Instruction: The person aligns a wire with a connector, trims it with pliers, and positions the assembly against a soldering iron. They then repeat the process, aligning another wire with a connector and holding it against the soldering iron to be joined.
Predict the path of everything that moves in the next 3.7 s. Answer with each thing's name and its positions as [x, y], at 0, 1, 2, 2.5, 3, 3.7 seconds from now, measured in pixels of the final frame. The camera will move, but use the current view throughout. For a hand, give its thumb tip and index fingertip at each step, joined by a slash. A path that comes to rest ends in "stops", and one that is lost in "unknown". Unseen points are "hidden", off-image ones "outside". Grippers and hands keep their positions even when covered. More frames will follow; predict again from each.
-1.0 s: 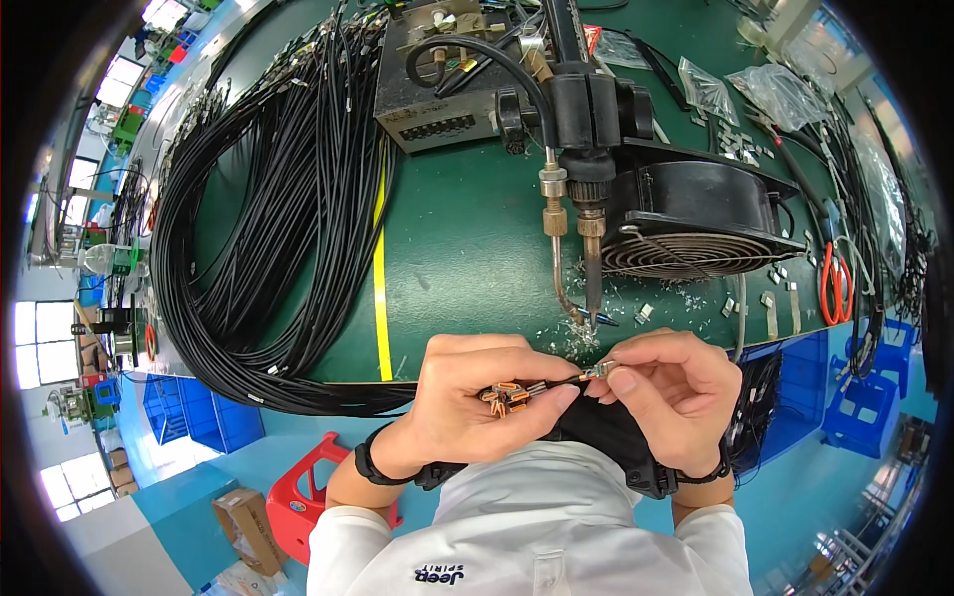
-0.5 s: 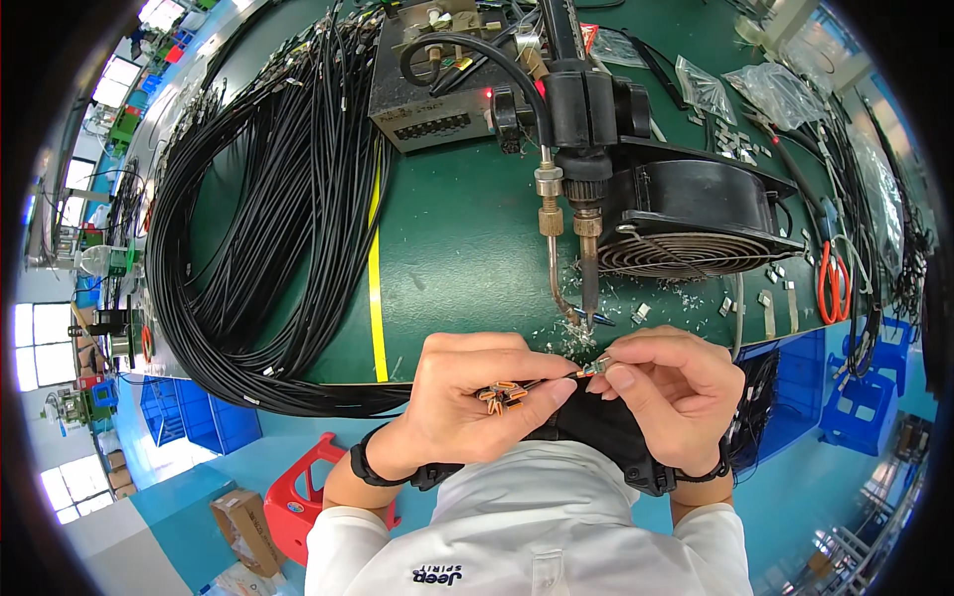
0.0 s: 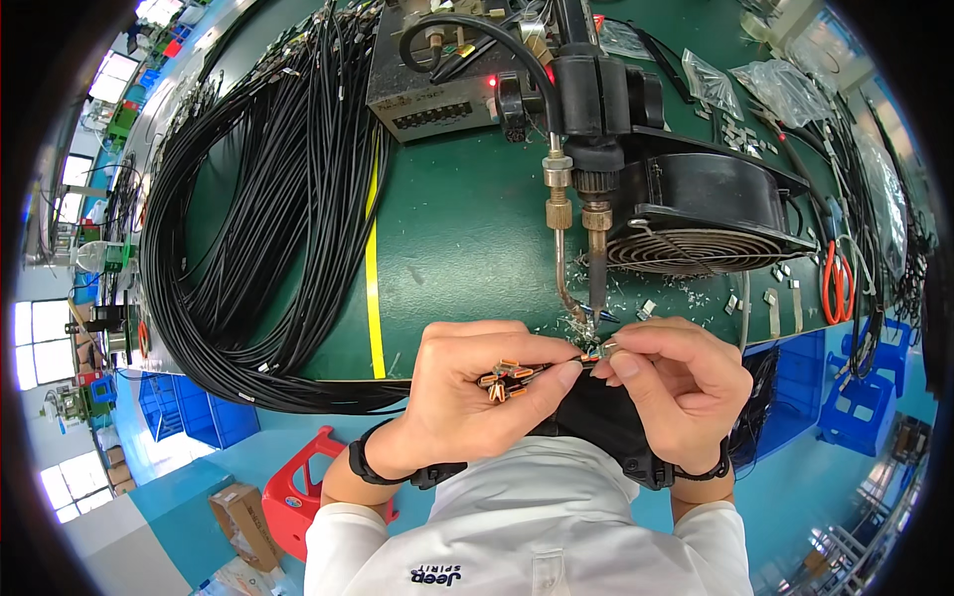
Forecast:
bunch of black cables with orange wire ends: [504, 380] [483, 344] [490, 359] [494, 359] [490, 353] [497, 371]
small metal connector: [607, 350] hidden [603, 331] [604, 331] [604, 330] [599, 361]
left hand: [562, 370]/[571, 357] [562, 347]/[568, 343] [563, 355]/[568, 348] [562, 353]/[566, 347] [559, 354]/[566, 346] [566, 373]/[568, 361]

